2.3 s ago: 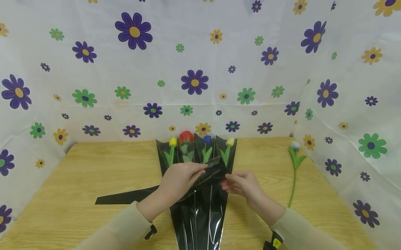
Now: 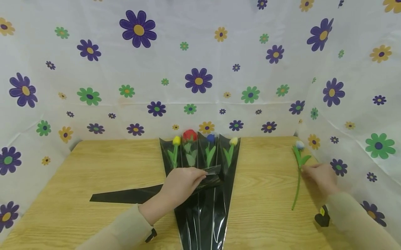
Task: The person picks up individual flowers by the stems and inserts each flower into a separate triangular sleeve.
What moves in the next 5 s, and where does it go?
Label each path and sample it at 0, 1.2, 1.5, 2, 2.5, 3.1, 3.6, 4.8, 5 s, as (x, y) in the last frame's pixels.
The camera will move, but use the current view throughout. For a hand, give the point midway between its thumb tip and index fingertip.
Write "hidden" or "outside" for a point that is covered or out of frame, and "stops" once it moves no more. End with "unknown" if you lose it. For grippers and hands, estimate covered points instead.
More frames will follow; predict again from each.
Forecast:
white and light blue tulip: (300, 170) (297, 171) (297, 171) (288, 154) (280, 145) (267, 149) (256, 153) (232, 165) (231, 167)
left hand: (200, 173) (200, 173) (200, 172) (202, 173) (203, 173) (204, 172) (205, 170) (207, 167) (207, 168)
right hand: (290, 167) (286, 170) (284, 169) (275, 150) (267, 142) (254, 145) (243, 151) (219, 166) (217, 168)

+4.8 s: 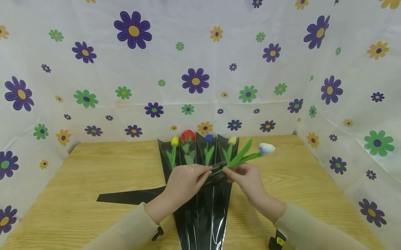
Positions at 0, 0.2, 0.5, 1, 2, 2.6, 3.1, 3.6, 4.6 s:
black triangular flower sleeve: (164, 191) (165, 191) (165, 190) (163, 188) (162, 186) (164, 187) (164, 200) (165, 197) (162, 192)
white and light blue tulip: (229, 165) (228, 167) (225, 170) (228, 170) (236, 177) (238, 178) (238, 169) (229, 165) (227, 172)
left hand: (205, 168) (205, 169) (206, 169) (201, 163) (200, 164) (204, 169) (206, 170) (207, 168) (201, 160)
right hand: (217, 167) (215, 168) (214, 170) (218, 171) (245, 170) (229, 172) (223, 166) (218, 170) (253, 153)

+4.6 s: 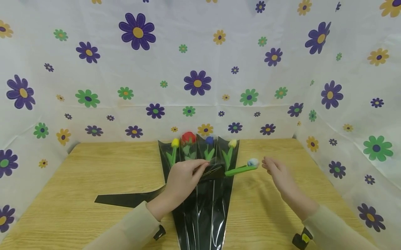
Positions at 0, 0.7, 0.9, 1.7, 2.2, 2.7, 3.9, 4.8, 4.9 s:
black triangular flower sleeve: (163, 193) (162, 189) (163, 191) (166, 194) (169, 190) (168, 189) (174, 191) (198, 208) (198, 207)
white and light blue tulip: (228, 174) (226, 178) (225, 176) (213, 178) (213, 178) (214, 176) (217, 185) (216, 190) (215, 190)
left hand: (203, 162) (204, 165) (205, 166) (209, 167) (211, 167) (210, 165) (213, 168) (196, 186) (197, 187)
right hand: (254, 155) (246, 161) (242, 162) (225, 168) (219, 174) (225, 169) (213, 180) (225, 169) (225, 168)

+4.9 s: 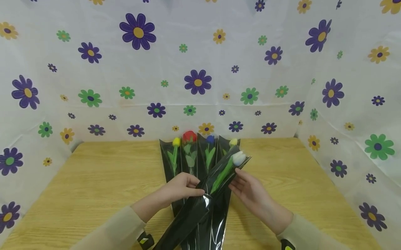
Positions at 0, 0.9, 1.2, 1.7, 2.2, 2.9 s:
black triangular flower sleeve: (198, 206) (214, 193) (225, 188) (237, 186) (243, 188) (241, 193)
white and light blue tulip: (215, 188) (229, 172) (240, 165) (254, 159) (256, 162) (250, 167)
left hand: (197, 185) (203, 181) (203, 188) (210, 204) (217, 212) (219, 209)
right hand: (225, 167) (223, 177) (235, 170) (249, 161) (249, 164) (248, 166)

